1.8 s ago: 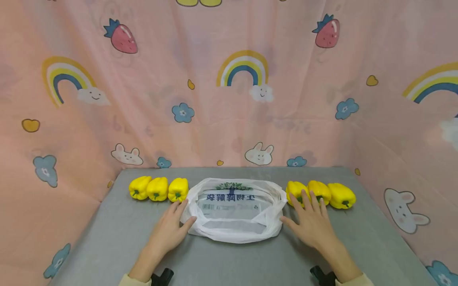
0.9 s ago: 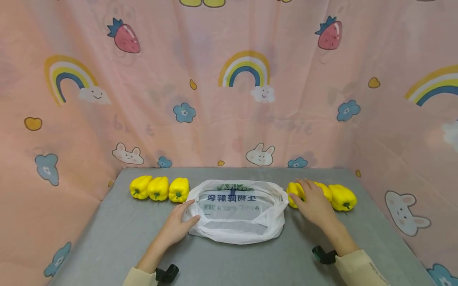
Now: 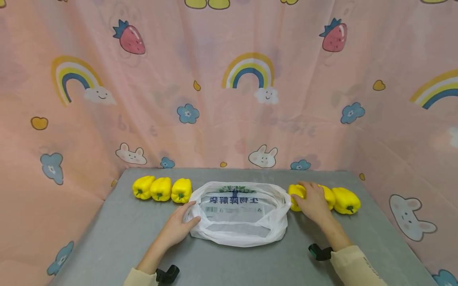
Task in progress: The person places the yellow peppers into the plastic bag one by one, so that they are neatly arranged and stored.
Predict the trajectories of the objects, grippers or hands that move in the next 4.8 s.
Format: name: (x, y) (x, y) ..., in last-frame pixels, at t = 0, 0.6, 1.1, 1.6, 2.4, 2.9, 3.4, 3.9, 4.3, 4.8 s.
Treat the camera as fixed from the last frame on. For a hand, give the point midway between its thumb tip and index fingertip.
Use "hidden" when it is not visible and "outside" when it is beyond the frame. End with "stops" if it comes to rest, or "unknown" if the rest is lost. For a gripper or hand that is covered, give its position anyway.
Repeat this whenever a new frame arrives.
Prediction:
yellow bell pepper: (298, 197) (293, 196) (294, 194) (301, 185) (283, 179) (265, 181) (248, 184) (236, 188) (228, 193) (220, 197)
right hand: (301, 188) (297, 190) (297, 186) (304, 177) (288, 172) (270, 174) (253, 178) (241, 181) (232, 185) (224, 188)

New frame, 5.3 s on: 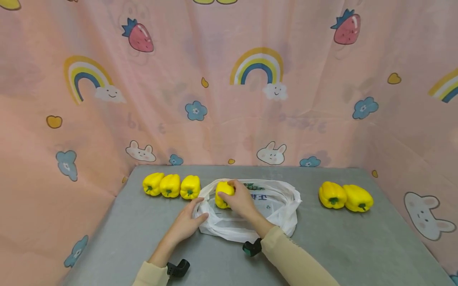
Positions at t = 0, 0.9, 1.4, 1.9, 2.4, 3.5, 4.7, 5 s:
right hand: (230, 187) (239, 186) (252, 182) (274, 175) (299, 171) (340, 179) (335, 187) (330, 187)

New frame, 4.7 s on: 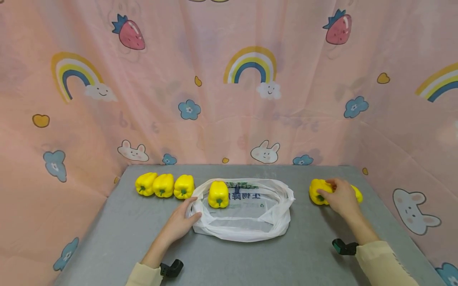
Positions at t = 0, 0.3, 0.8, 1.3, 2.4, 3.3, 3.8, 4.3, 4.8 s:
yellow bell pepper: (321, 191) (319, 192) (317, 191) (313, 192) (296, 176) (265, 176) (251, 183) (242, 191) (239, 193)
right hand: (327, 185) (322, 185) (319, 185) (315, 185) (300, 172) (270, 172) (255, 179) (246, 186) (243, 187)

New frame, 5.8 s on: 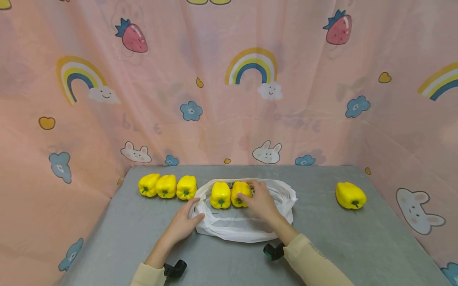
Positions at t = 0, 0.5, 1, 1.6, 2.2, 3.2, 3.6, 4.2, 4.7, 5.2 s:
yellow bell pepper: (351, 195) (351, 195) (351, 195) (351, 195) (351, 195) (348, 196) (346, 196) (336, 191) (324, 185) (312, 179)
right hand: (248, 187) (260, 182) (285, 176) (316, 174) (345, 174) (352, 187) (347, 187) (338, 183) (326, 177) (316, 172)

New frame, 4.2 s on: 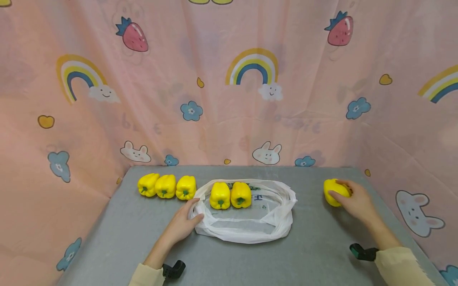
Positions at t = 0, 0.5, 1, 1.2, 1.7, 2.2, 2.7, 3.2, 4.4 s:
yellow bell pepper: (336, 192) (324, 186) (312, 180) (309, 178) (292, 177) (274, 185) (266, 192) (263, 194) (262, 197)
right hand: (338, 184) (326, 179) (316, 174) (313, 172) (296, 171) (279, 179) (269, 185) (267, 186) (285, 186)

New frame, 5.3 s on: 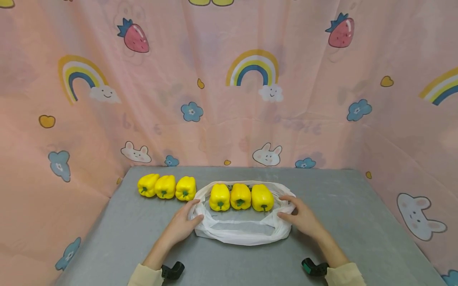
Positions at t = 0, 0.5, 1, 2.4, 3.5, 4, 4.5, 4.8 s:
yellow bell pepper: (186, 188) (186, 188) (186, 188) (188, 189) (189, 190) (188, 187) (187, 182) (193, 181)

